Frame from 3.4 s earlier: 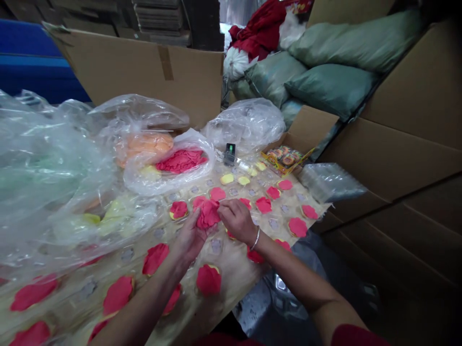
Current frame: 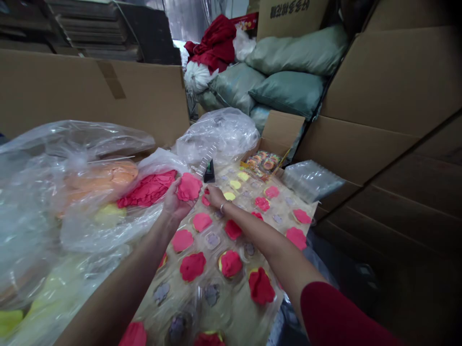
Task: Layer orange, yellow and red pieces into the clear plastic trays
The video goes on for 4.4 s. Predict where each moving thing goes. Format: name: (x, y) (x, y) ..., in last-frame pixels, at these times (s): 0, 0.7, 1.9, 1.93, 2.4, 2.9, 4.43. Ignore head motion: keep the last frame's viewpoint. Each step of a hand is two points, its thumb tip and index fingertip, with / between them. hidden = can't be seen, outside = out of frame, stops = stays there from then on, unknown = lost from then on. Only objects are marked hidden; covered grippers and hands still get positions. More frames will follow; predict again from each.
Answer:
stack of red pieces: (189, 187) (192, 200) (198, 239) (198, 238) (212, 247) (200, 232) (157, 252)
left hand: (182, 180)/(190, 178) (187, 195)/(191, 193) (193, 228)/(197, 227) (194, 228)/(197, 227) (207, 232)/(209, 231) unknown
right hand: (206, 196)/(204, 193) (243, 194)/(241, 193) (200, 245)/(198, 239) (200, 245)/(199, 240) (208, 249)/(207, 240) (215, 238)/(213, 237) (238, 170)/(238, 167)

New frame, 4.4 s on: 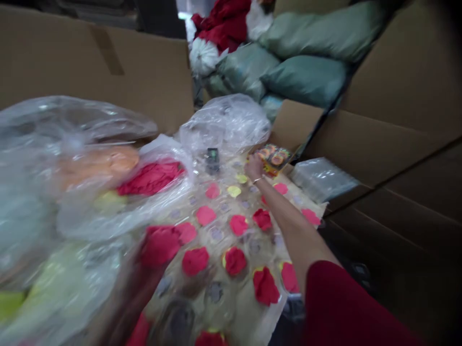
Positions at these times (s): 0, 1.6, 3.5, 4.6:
stack of red pieces: (160, 245) (203, 223) (164, 225) (196, 228)
red flower-shaped piece: hidden (212, 238) (242, 171) (244, 177)
left hand: (158, 234)/(164, 227) (203, 240)/(199, 223) (170, 235)/(167, 220) (207, 237)/(195, 225)
right hand: (247, 162)/(247, 160) (200, 252)/(204, 240) (238, 170)/(240, 169) (215, 241)/(220, 238)

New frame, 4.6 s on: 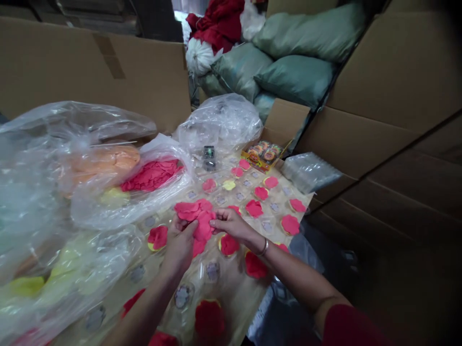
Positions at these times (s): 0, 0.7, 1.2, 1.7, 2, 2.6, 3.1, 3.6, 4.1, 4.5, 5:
stack of red pieces: (193, 213) (201, 208) (209, 178) (203, 178) (200, 184) (142, 180) (165, 207) hidden hidden hidden hidden
red flower-shaped piece: (205, 226) (236, 183) (234, 182) (227, 181) (228, 182) (231, 186) stops
left hand: (203, 220)/(192, 212) (195, 210)/(193, 208) (206, 175)/(204, 172) (196, 173)/(197, 169) (198, 181)/(200, 177) (142, 181)/(140, 178) (164, 208)/(163, 204) (133, 188)/(137, 187) (75, 307)/(92, 303) outside outside
right hand: (210, 224)/(214, 223) (236, 174)/(240, 178) (234, 176)/(237, 177) (232, 180)/(229, 175) (234, 182)/(232, 183) (234, 181)/(233, 177) (168, 206)/(168, 198) (173, 191)/(164, 195) (198, 222)/(175, 238) (220, 342)/(210, 321) outside

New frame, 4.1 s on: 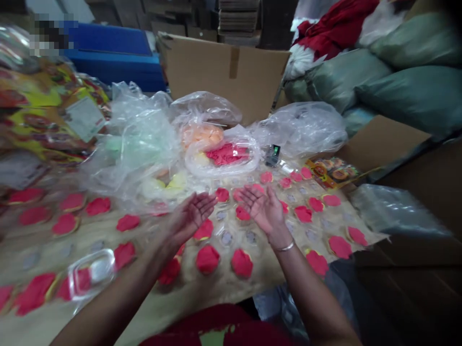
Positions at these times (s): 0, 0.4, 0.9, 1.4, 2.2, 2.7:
clear tray with red piece: (169, 271) (169, 271) (164, 279) (168, 299) outside outside
left hand: (195, 195)/(203, 197) (147, 326)/(148, 317) (158, 294)/(158, 277) (159, 299)/(153, 301) (39, 328)/(47, 321) (87, 185)/(91, 182)
right hand: (268, 186)/(246, 190) (250, 270)/(245, 255) (175, 269)/(171, 266) (182, 285)/(181, 282) (98, 234)/(95, 221) (127, 169)/(130, 167)

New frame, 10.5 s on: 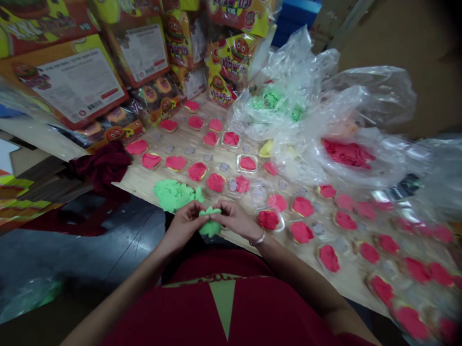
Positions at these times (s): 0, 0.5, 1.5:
green leaf-shaped piece: (210, 222) (241, 226) (229, 225)
left hand: (209, 212)/(203, 210) (226, 219)/(222, 218) (205, 217)/(203, 213)
right hand: (211, 216)/(213, 213) (242, 226)/(240, 219) (228, 214)/(227, 217)

